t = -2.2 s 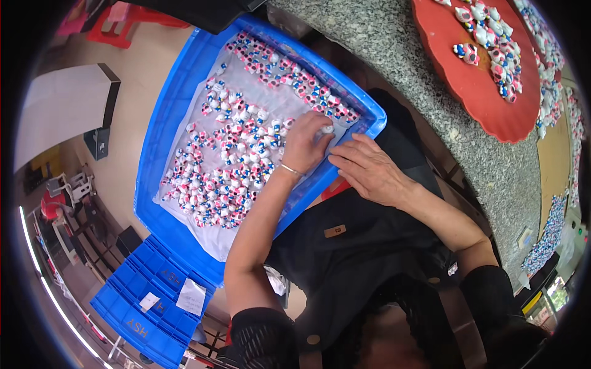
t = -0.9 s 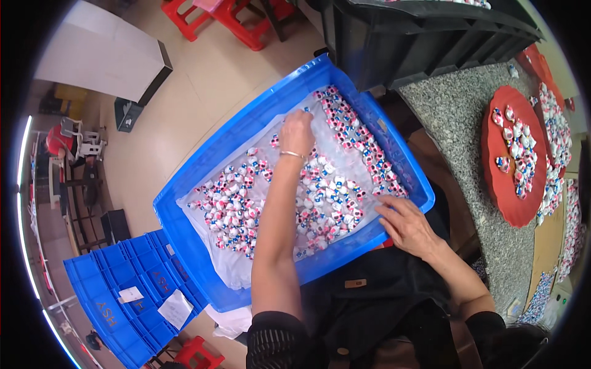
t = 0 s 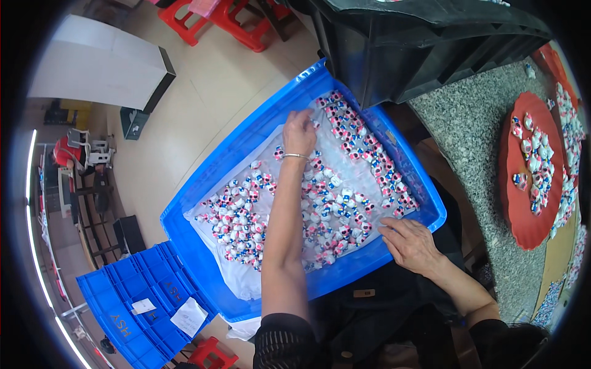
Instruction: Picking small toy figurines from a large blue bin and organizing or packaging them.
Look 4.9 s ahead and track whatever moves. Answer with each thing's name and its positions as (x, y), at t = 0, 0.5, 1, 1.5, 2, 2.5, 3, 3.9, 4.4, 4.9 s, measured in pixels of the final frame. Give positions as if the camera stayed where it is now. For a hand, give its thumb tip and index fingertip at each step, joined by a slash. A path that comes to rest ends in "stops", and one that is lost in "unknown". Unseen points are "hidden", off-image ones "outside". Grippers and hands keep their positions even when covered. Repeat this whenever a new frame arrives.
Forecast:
small white, pink and blue figurine: (314, 124) (312, 120) (309, 121) (316, 108) (316, 106) hidden hidden hidden hidden hidden
small white, pink and blue figurine: hidden hidden hidden hidden hidden (295, 131) (296, 125) (316, 115) hidden hidden
left hand: (310, 123)/(311, 111) (315, 123)/(311, 113) (313, 118)/(313, 112) (316, 121)/(323, 111) (316, 118)/(319, 114) (285, 133)/(286, 128) (293, 135)/(296, 127) (314, 116)/(312, 114) (300, 135)/(301, 128) (306, 141)/(305, 130)
right hand: (388, 240)/(383, 229) (386, 240)/(382, 230) (383, 237)/(380, 225) (358, 205)/(355, 193) (354, 197)/(349, 185) (322, 125)/(311, 116) (336, 123)/(323, 113) (336, 132)/(323, 118) (335, 132)/(320, 120) (344, 135)/(330, 121)

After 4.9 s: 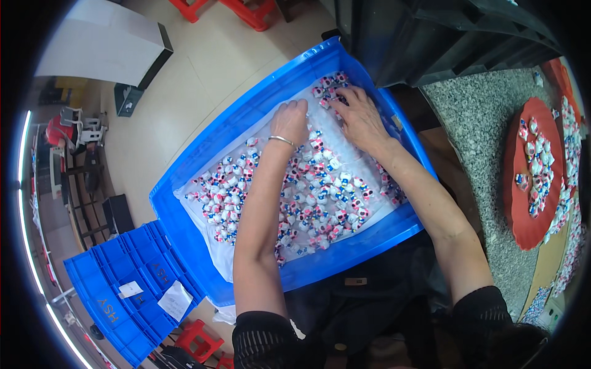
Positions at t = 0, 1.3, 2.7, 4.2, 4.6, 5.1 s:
left hand: (305, 121)/(304, 111) (304, 126)/(308, 115) (314, 132)/(315, 124) (324, 127)/(322, 115) (332, 132)/(333, 115) (341, 137)/(337, 113)
right hand: (345, 118)/(332, 102) (346, 125)/(335, 113) (354, 137)/(335, 127) (357, 143)/(344, 132) (359, 146)/(349, 135) (355, 140)/(344, 131)

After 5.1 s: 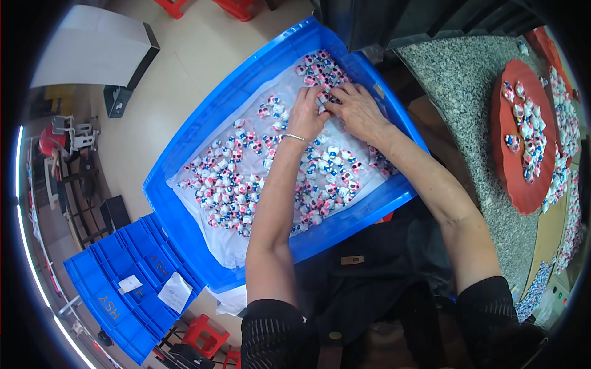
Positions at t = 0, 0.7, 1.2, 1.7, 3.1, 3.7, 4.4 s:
small white, pink and blue figurine: hidden (313, 129) (311, 118) (327, 120) hidden hidden hidden
left hand: (327, 113)/(322, 90) (304, 122)/(302, 114) (312, 127)/(317, 118) (328, 126)/(325, 115) (335, 138)/(335, 125) (343, 151)/(346, 142) (350, 148)/(358, 143)
right hand: (340, 115)/(329, 106) (344, 118)/(325, 107) (342, 117)/(324, 106) (344, 117)/(323, 106) (375, 155)/(365, 141) (376, 153)/(369, 140) (389, 169)/(383, 157)

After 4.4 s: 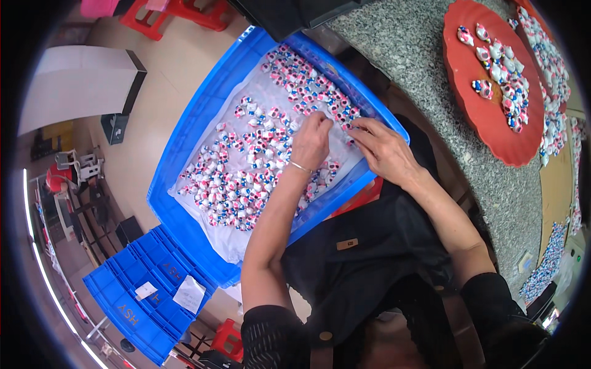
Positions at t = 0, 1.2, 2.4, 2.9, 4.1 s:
small white, pink and blue figurine: hidden hidden (330, 147) (329, 135) hidden
left hand: (325, 132)/(331, 125) (329, 138)/(328, 125) (329, 155)/(332, 145) (331, 142)/(329, 129) (333, 166)/(334, 158)
right hand: (361, 144)/(352, 133) (360, 144)/(354, 134) (346, 135)/(344, 135) (349, 139)/(349, 138) (352, 139)/(349, 139)

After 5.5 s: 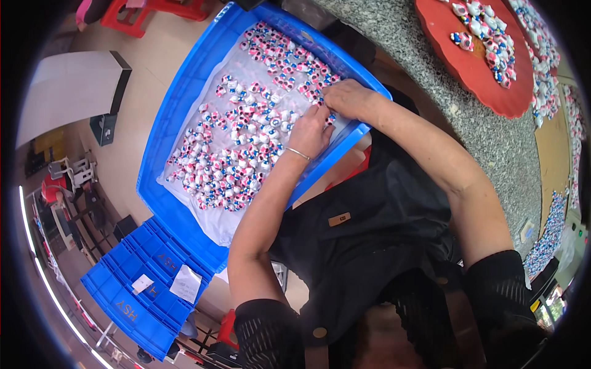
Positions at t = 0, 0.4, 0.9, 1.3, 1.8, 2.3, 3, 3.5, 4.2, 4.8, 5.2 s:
small white, pink and blue figurine: hidden hidden (309, 117) (338, 127) (344, 119) (340, 121) (340, 121) hidden hidden hidden hidden
small white, pink and blue figurine: hidden hidden hidden hidden hidden hidden (236, 79) (239, 66) (240, 55) hidden hidden
small white, pink and blue figurine: hidden hidden hidden hidden hidden hidden hidden hidden hidden (233, 77) (246, 65)
left hand: (328, 128)/(328, 113) (319, 123)/(316, 114) (304, 127)/(309, 117) (335, 134)/(341, 124) (343, 129)/(349, 125) (319, 119)/(322, 114) (236, 82)/(234, 75) (241, 72)/(236, 63) (215, 80)/(211, 77) (235, 82)/(235, 73) (248, 69)/(245, 62)
right hand: (332, 106)/(331, 105) (338, 104)/(336, 105) (335, 105)/(334, 105) (333, 105)/(331, 104) (339, 110)/(337, 107) (340, 106)/(334, 104) (282, 96)/(276, 76) (283, 98)/(276, 77) stops

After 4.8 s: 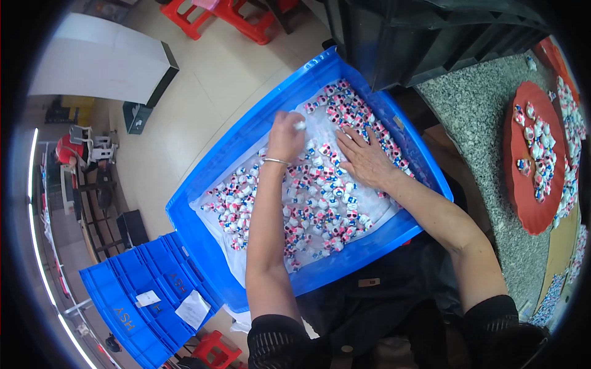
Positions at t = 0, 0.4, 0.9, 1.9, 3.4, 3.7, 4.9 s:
small white, pink and blue figurine: (300, 125) (315, 117) hidden hidden hidden hidden hidden
small white, pink and blue figurine: hidden hidden hidden hidden (334, 158) (326, 143) hidden
left hand: (300, 132)/(302, 123) (316, 121)/(315, 114) (309, 149)/(307, 140) (322, 129)/(316, 125) (328, 163)/(336, 154) (328, 152)/(327, 141) (336, 166)/(336, 150)

